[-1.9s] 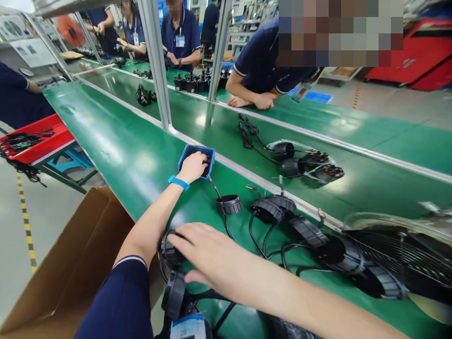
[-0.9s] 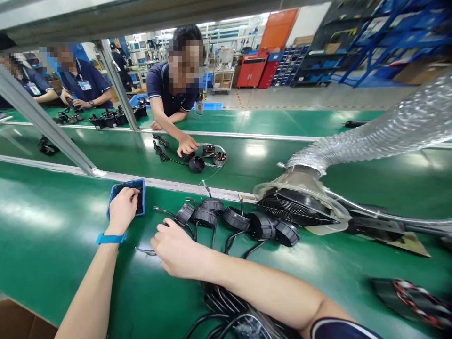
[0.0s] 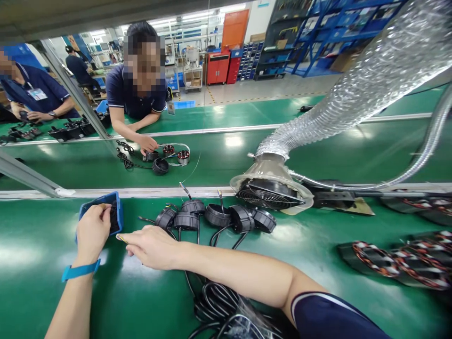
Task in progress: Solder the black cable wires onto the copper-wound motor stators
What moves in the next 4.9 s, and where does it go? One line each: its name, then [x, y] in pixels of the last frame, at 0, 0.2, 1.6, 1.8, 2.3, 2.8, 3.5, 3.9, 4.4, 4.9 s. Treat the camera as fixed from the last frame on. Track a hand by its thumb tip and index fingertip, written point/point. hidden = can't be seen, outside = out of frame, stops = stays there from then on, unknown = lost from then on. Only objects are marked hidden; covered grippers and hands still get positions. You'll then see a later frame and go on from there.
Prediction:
left hand: [109, 208]/[112, 207] [109, 209]/[112, 208] [114, 214]/[108, 206] [115, 216]/[108, 208] [116, 219]/[112, 214] [117, 222]/[114, 219] [118, 226]/[115, 226] [123, 228]/[121, 224] [123, 228]/[124, 221] [126, 219]/[126, 220]
right hand: [128, 248]/[117, 241] [127, 243]/[116, 238] [132, 225]/[124, 233] [131, 226]/[123, 233] [130, 229]/[124, 239] [131, 231]/[127, 244] [130, 231]/[130, 246] [130, 231]/[134, 246] [128, 231]/[131, 244] [127, 231]/[128, 242]

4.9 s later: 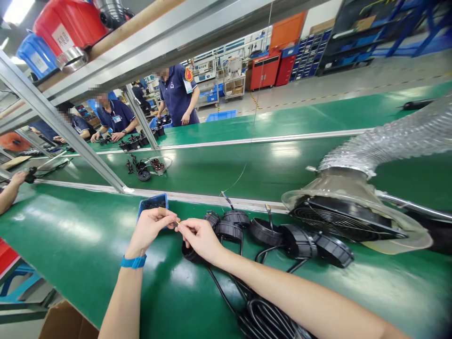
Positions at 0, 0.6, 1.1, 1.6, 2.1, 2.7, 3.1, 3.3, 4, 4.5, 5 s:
black round cap with cable: [191, 251] [192, 251] [190, 251] [192, 250] [195, 245] [210, 230] [205, 230] stops
black round cap with cable: hidden hidden hidden hidden hidden outside outside outside [177, 274] stops
left hand: [177, 216]/[176, 217] [179, 218]/[178, 223] [179, 221]/[179, 225] [181, 228]/[181, 218] [171, 210]/[171, 206] [164, 212]/[164, 209] [163, 214]/[164, 213] [162, 215]/[163, 215] [159, 213]/[162, 212] [158, 212]/[162, 212] [155, 207]/[158, 208]
right hand: [178, 226]/[177, 236] [178, 226]/[180, 238] [178, 226]/[177, 236] [180, 236]/[175, 220] [184, 226]/[182, 208] [198, 217]/[195, 202] [167, 282]/[159, 260] outside [176, 289]/[178, 273] [158, 265]/[164, 251] [163, 267]/[159, 263]

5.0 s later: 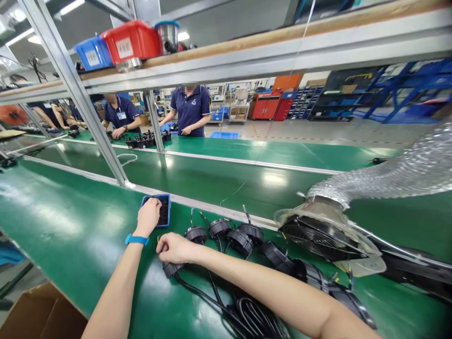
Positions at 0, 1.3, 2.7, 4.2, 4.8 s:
black round cap with cable: [172, 267] [192, 253] [201, 241] stops
left hand: [159, 202]/[162, 204] [158, 197]/[154, 197] [183, 202]/[181, 202] [184, 201]/[182, 204] [180, 202]/[181, 203]
right hand: [163, 258]/[159, 254] [179, 229]/[176, 235] [188, 212]/[186, 220] stops

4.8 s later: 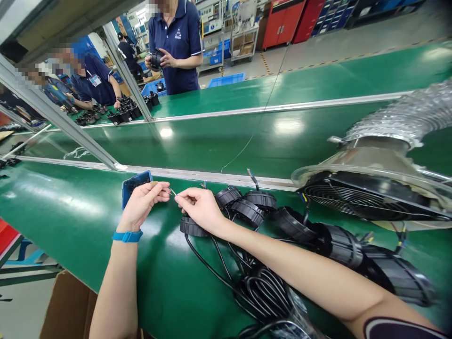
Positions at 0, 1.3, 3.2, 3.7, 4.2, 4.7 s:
black round cap with cable: [194, 227] [194, 228] [196, 235] [193, 234] [192, 233] [181, 234]
left hand: [165, 185]/[169, 184] [168, 187]/[161, 177] [183, 207]/[181, 197] [177, 201]/[176, 193] [176, 205]/[178, 195] [153, 183]/[153, 184]
right hand: [176, 198]/[175, 203] [176, 201]/[175, 206] [177, 216]/[172, 180] [177, 219]/[170, 179] [177, 216]/[168, 180] outside/[149, 337]

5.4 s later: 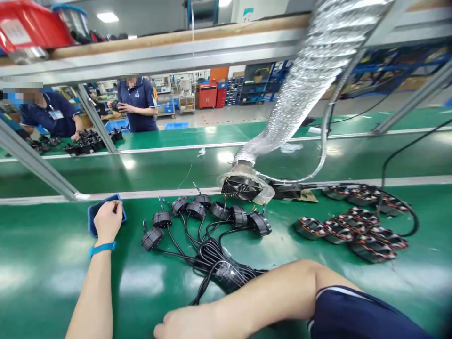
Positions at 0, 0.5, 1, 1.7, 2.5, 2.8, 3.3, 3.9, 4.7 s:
black round cap with cable: hidden [150, 254] [150, 243] [160, 221] [166, 220] stops
left hand: [121, 202]/[121, 203] [121, 202]/[122, 201] [119, 210]/[120, 205] [117, 198]/[114, 198] [144, 197]/[139, 195] [146, 197]/[141, 195] stops
right hand: outside [148, 276]/[144, 242] [135, 234]/[145, 240] [157, 194]/[149, 204] [155, 194]/[154, 202] [155, 194]/[154, 203] [155, 194]/[154, 203] [155, 194]/[155, 204] [153, 197]/[154, 206]

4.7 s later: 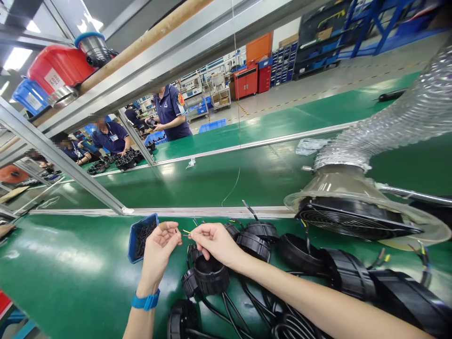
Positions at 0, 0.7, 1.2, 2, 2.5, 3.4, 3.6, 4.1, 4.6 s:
left hand: [181, 234]/[177, 226] [185, 235]/[182, 234] [181, 231]/[176, 230] [180, 231]/[175, 232] [180, 231]/[174, 233] [179, 232]/[175, 233] [180, 232]/[175, 233] [179, 233]/[177, 235] [178, 231]/[181, 232]

